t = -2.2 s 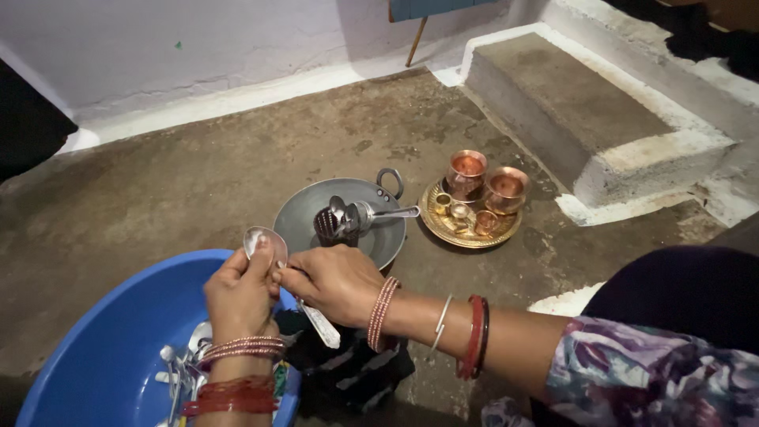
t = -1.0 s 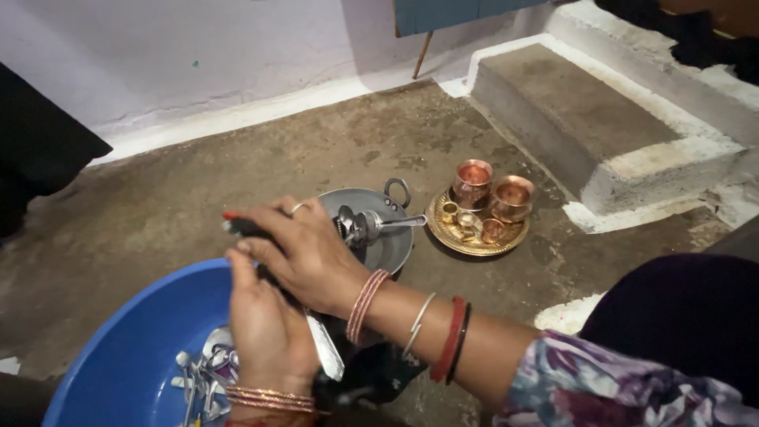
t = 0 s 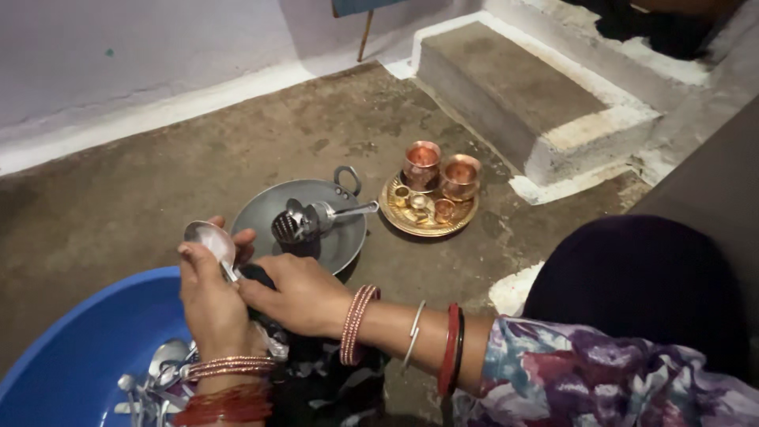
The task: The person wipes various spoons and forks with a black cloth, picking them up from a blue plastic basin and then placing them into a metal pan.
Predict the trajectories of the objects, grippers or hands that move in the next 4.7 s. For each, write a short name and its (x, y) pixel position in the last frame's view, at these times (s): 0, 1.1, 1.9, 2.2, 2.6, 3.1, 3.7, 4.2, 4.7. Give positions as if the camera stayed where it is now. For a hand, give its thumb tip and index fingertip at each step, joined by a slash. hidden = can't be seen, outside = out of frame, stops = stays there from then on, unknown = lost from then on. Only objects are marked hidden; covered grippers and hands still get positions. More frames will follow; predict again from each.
black patterned cloth: (320, 362) (348, 323) (348, 323) (348, 323) (348, 323) (313, 326) (300, 330) (315, 333) (321, 335)
steel spoon: (232, 275) (308, 247) (301, 189) (304, 199) (302, 216) hidden hidden hidden hidden
left hand: (184, 246)/(220, 224) (284, 252)/(288, 274) (322, 258)/(296, 227) (321, 263)/(304, 233) (320, 252)/(303, 229) (230, 236)/(235, 233) (195, 380)/(192, 389) (222, 387)/(190, 395) (211, 390)/(192, 398)
right hand: (236, 287)/(249, 290) (318, 215)/(321, 206) (309, 169)/(304, 157) (308, 181)/(299, 167) (306, 222)/(301, 214) (234, 245)/(245, 228) (204, 353)/(179, 337) (199, 365)/(185, 351) (201, 368)/(190, 352)

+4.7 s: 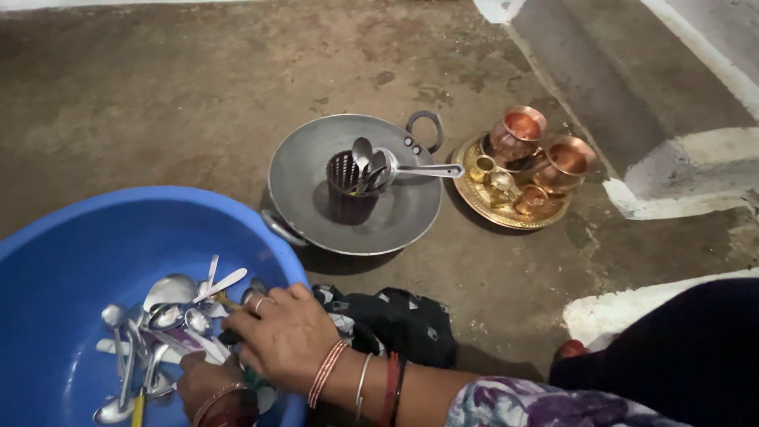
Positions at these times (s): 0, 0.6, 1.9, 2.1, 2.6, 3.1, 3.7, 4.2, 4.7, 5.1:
black patterned cloth: (382, 327) (382, 327) (409, 384) (397, 388) outside outside outside outside outside outside
steel spoon: hidden hidden (341, 319) (346, 317) (320, 314) (318, 292) (313, 264) (275, 271) (289, 272) (310, 245)
left hand: (226, 350)/(202, 354) (229, 346)/(235, 353) (361, 359)/(372, 356) (375, 361)/(380, 357) (348, 335)/(365, 338) (359, 360)/(353, 351) (366, 354)/(337, 337) (325, 359)/(318, 339) (340, 348)/(362, 349) (355, 339)/(344, 337)
right hand: (240, 351)/(228, 325) (241, 340)/(229, 319) (312, 267)/(305, 251) (319, 240)/(324, 259) (293, 256)/(257, 198) (284, 157)/(265, 200) (289, 126)/(310, 178) (236, 151)/(251, 102) (252, 192)/(267, 60) (285, 85)/(283, 152)

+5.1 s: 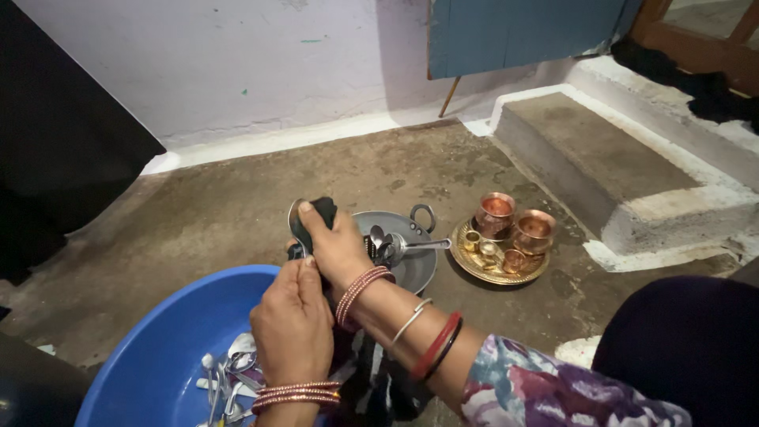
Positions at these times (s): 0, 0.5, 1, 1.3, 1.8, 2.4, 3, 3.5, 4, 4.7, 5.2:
black patterned cloth: (368, 356) (363, 356) (357, 357) (340, 349) (354, 345) (363, 356) (369, 331) (374, 313) (387, 329) (391, 328) (363, 344)
steel spoon: (305, 251) (309, 258) (307, 267) (277, 246) (285, 239) (311, 250) (321, 252) (304, 250) (356, 256) (341, 230) (305, 242)
left hand: (308, 261)/(312, 275) (315, 266)/(323, 291) (312, 260)/(324, 298) (278, 237)/(280, 258) (270, 206)/(275, 226) (303, 239)/(317, 242) (324, 259)/(330, 279) (299, 252)/(303, 272) (357, 272)/(352, 260) (350, 244)/(350, 245) (288, 229)/(311, 209)
right hand: (300, 206)/(301, 228) (300, 217)/(298, 218) (304, 241)/(295, 250) (289, 252)/(296, 245) (287, 237)/(307, 206) (322, 253)/(329, 241) (320, 245)/(321, 228) (367, 181)/(343, 190) (332, 191)/(321, 209) (352, 167)/(329, 177) (308, 234)/(321, 203)

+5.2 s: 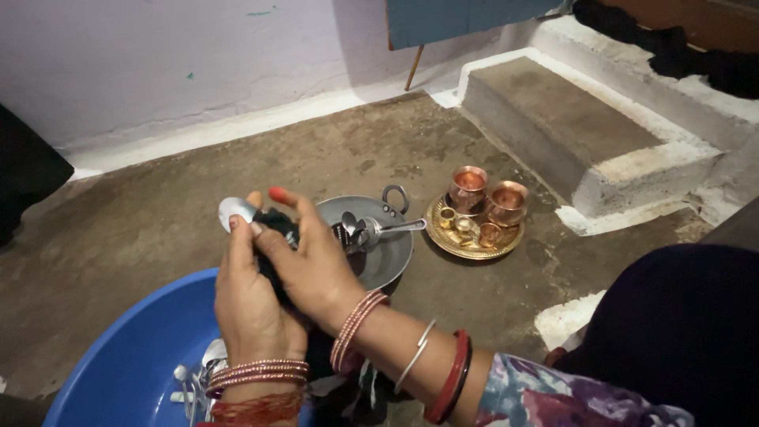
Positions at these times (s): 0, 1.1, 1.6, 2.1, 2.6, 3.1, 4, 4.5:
black patterned cloth: (332, 344) (364, 351) (378, 323) (377, 280) (377, 280) (377, 280) (377, 280) (355, 327)
steel spoon: (255, 237) (209, 254) (345, 290) (349, 266) (375, 199) (350, 200) (343, 233) (326, 236)
left hand: (232, 225)/(259, 199) (167, 226)/(204, 210) (324, 249)/(347, 247) (334, 255)/(342, 272) (352, 276)/(342, 273) (353, 281)/(343, 250) (359, 280)/(338, 252) (285, 272)/(290, 270)
right hand: (256, 228)/(271, 191) (326, 279)/(328, 262) (329, 235)/(335, 231) (351, 239)/(353, 243) (388, 181)/(389, 173) (352, 186)/(350, 174) (341, 238)/(340, 224) (297, 279)/(310, 257)

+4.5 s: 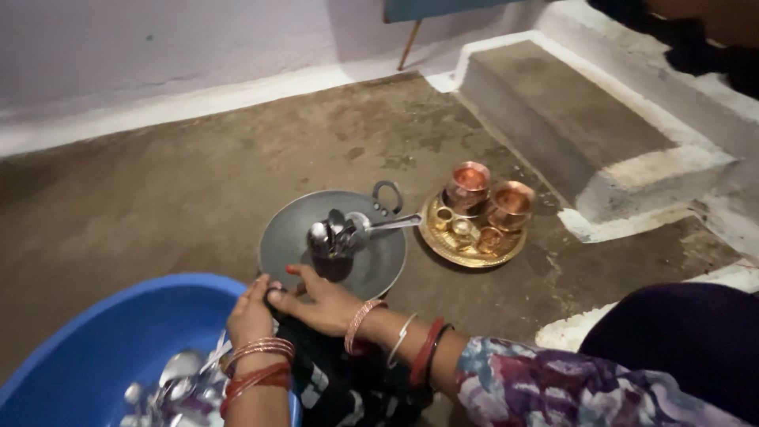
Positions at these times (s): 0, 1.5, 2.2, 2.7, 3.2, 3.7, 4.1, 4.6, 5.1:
black patterned cloth: (350, 374) (290, 406) (295, 402) outside (297, 413) outside (374, 422) (393, 404) outside
bunch of steel spoons: hidden hidden hidden (168, 373) (221, 326) (257, 317) (283, 294) (300, 289) (268, 289)
left hand: (263, 281)/(268, 278) outside (249, 420)/(238, 425) (185, 391)/(175, 389) (230, 345)/(233, 339) (285, 337)/(287, 352) (311, 315)/(306, 338) (330, 303)/(327, 325) (295, 307)/(299, 312)
right hand: (277, 300)/(292, 268) (230, 406)/(240, 377) (227, 408)/(237, 375) (237, 374)/(247, 371) (248, 258)/(247, 250) (257, 284)/(244, 259) (290, 246)/(277, 252) (318, 237)/(317, 219) (280, 256)/(281, 241)

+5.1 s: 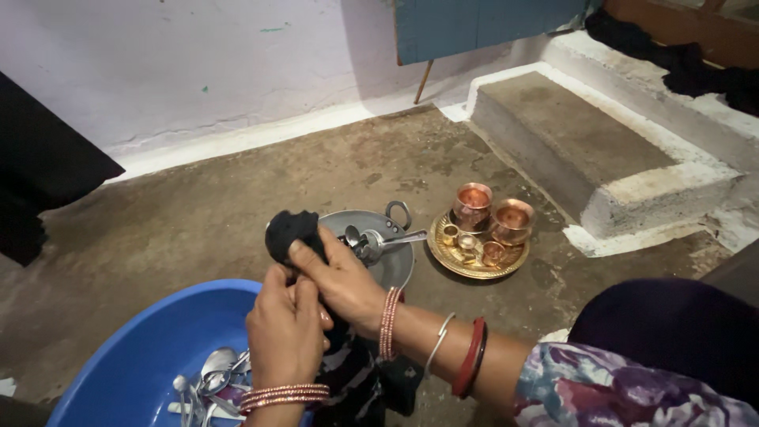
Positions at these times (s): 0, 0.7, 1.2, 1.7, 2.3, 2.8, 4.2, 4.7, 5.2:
black patterned cloth: (346, 338) (352, 340) (351, 327) (331, 323) (333, 327) (342, 325) (343, 334) (330, 328) (346, 338)
bunch of steel spoons: (292, 268) (300, 285) (301, 281) (271, 278) (268, 272) (283, 275) (291, 282) (267, 264) (294, 272)
left hand: (309, 277)/(312, 284) (310, 294)/(303, 298) (315, 280)/(304, 283) (286, 274)/(280, 291) (282, 272)/(277, 282) (296, 277)/(280, 278) (305, 295)/(280, 292) (285, 272)/(271, 275) (314, 283)/(305, 282)
right hand: (301, 247)/(302, 239) (297, 246)/(292, 254) (299, 237)/(289, 229) (279, 258)/(264, 239) (277, 247)/(265, 238) (298, 232)/(295, 235) (298, 235)/(301, 241) (274, 246)/(260, 230) (288, 229)/(284, 229)

